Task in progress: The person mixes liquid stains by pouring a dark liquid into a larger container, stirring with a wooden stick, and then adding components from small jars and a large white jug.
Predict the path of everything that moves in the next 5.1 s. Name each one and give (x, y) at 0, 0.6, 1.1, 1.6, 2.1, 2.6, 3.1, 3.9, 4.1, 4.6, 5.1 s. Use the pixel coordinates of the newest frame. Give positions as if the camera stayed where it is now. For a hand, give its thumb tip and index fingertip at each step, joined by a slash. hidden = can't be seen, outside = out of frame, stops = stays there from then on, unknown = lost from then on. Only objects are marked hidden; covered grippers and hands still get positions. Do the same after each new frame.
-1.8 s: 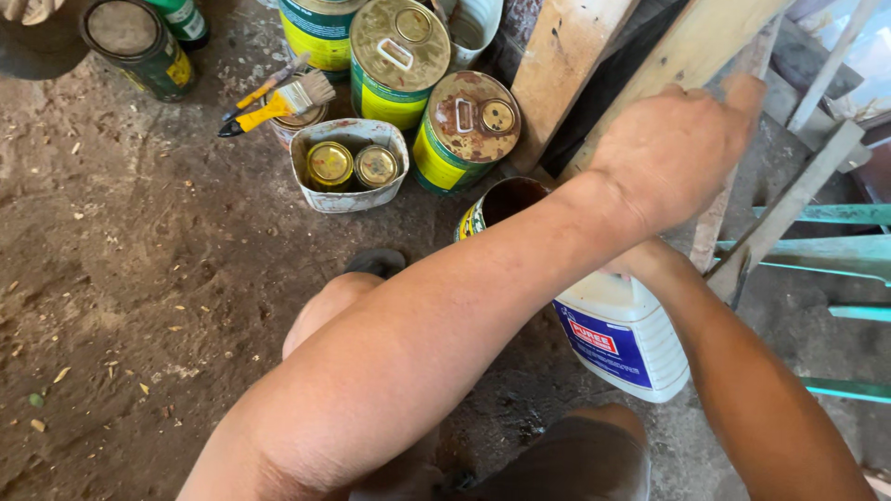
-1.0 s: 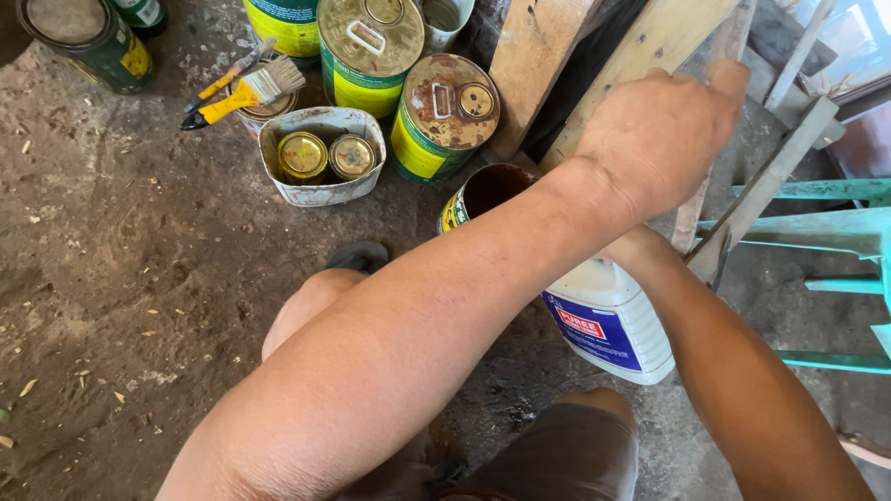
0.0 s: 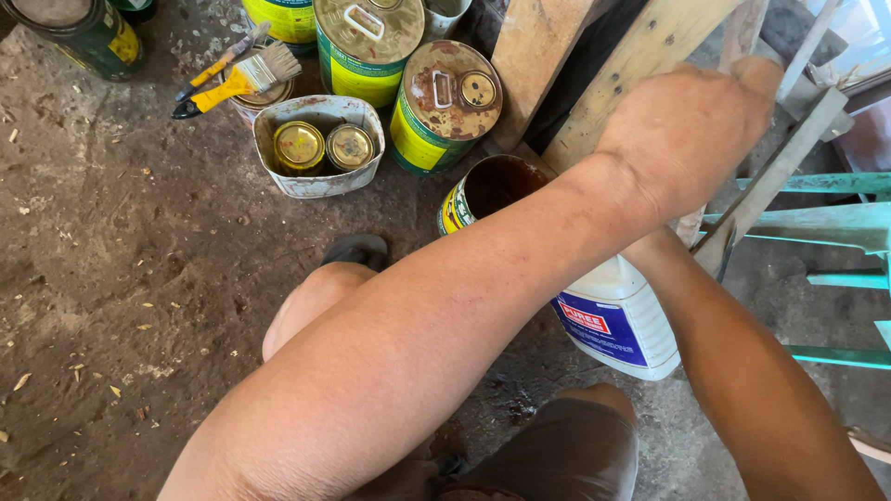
white plastic jug with blue label: (615, 317) (587, 307) (569, 330) (584, 331) (584, 331) (569, 329) (575, 326) (609, 319) (609, 320) (575, 304) (542, 320)
green jug cap: hidden hidden (675, 150) (654, 217) (670, 192) (676, 163) hidden hidden hidden hidden (612, 268)
left hand: (714, 127)/(730, 102) (692, 128)/(722, 89) (674, 176)/(682, 105) (641, 247)/(657, 190) (657, 225)/(676, 174) (664, 197)/(685, 142) (680, 173)/(709, 147) (693, 161)/(714, 156) (692, 162)/(712, 156) (677, 183)/(696, 169) (599, 286)/(625, 244)
right hand: (576, 219)/(583, 215) (575, 248)/(577, 237) (598, 334)/(593, 347) (645, 327)/(654, 316) (637, 331)/(649, 318) (585, 347)/(596, 335) (592, 293)/(595, 298) (564, 233)/(570, 216) (558, 232)/(571, 213) (587, 268)/(591, 266) (606, 332)/(603, 317)

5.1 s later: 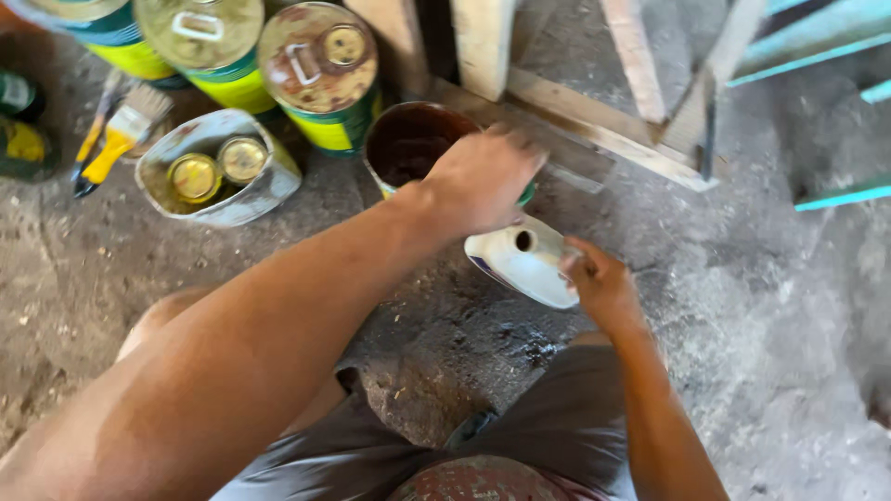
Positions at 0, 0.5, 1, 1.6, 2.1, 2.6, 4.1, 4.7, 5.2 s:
white plastic jug with blue label: (526, 262) (514, 257) (514, 257) (514, 257) (514, 257) (514, 257) (503, 252) (464, 271) (344, 247)
green jug cap: (526, 193) (529, 236) (527, 239) (517, 230) (513, 236) (512, 236) (517, 233) (450, 228) (306, 179)
gray plastic tub holding two small tins: (217, 170) (217, 170) (217, 170) (217, 170) (217, 170) (217, 170) (217, 170) (217, 170) (187, 151)
left hand: (516, 218)/(528, 163) (520, 260)/(528, 223) (515, 259)/(536, 224) (490, 213)/(507, 180) (517, 184)/(516, 130) (517, 179)/(525, 136) (506, 174)/(501, 116) outside (138, 178)/(118, 190)
right hand: (570, 258)/(572, 241) (636, 237)/(628, 228) (577, 214)/(603, 195) (570, 250)/(595, 220) (509, 258)/(513, 220) (511, 257)/(505, 222) (512, 269)/(543, 212) (456, 289)/(470, 240) (319, 236)/(340, 196)

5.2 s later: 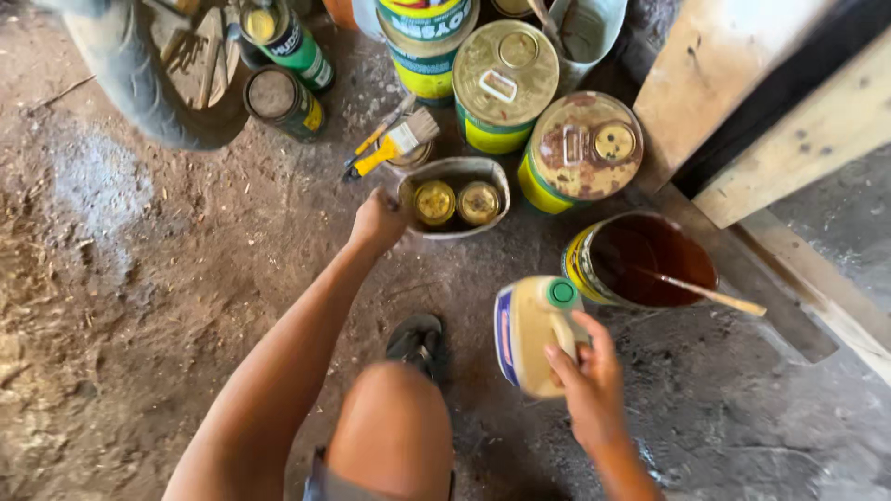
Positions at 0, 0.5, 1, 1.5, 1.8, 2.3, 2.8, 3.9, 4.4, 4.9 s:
white plastic jug with blue label: (539, 335) (525, 273) (533, 265) (537, 243) (518, 197) (484, 162) stops
green jug cap: (561, 292) (555, 241) (573, 247) (572, 218) (574, 159) (525, 132) stops
gray plastic tub holding two small tins: (454, 198) (442, 245) (282, 67) (338, 45) (358, 56) (360, 30) stops
wooden stirring stick: (703, 292) (703, 292) (703, 292) (703, 292) (703, 292) (703, 292) (681, 290) (717, 323) (691, 319) (717, 294)
left hand: (413, 206)/(389, 203) (383, 253)/(382, 257) (248, 138)/(256, 132) (325, 103)/(329, 102) (335, 107)/(337, 107) (397, 303)/(395, 294) (495, 387)/(497, 348) (502, 407)/(503, 373) (506, 410)/(508, 375) (500, 363)/(500, 343)
right hand: (554, 349)/(577, 314) (518, 291)/(569, 263) (522, 295)/(552, 292) (532, 256)/(539, 261) (520, 201)/(531, 205) (653, 305)/(656, 318) (697, 278)/(704, 277) (707, 303)/(712, 300) (700, 313)/(705, 307) (713, 386)/(749, 396)

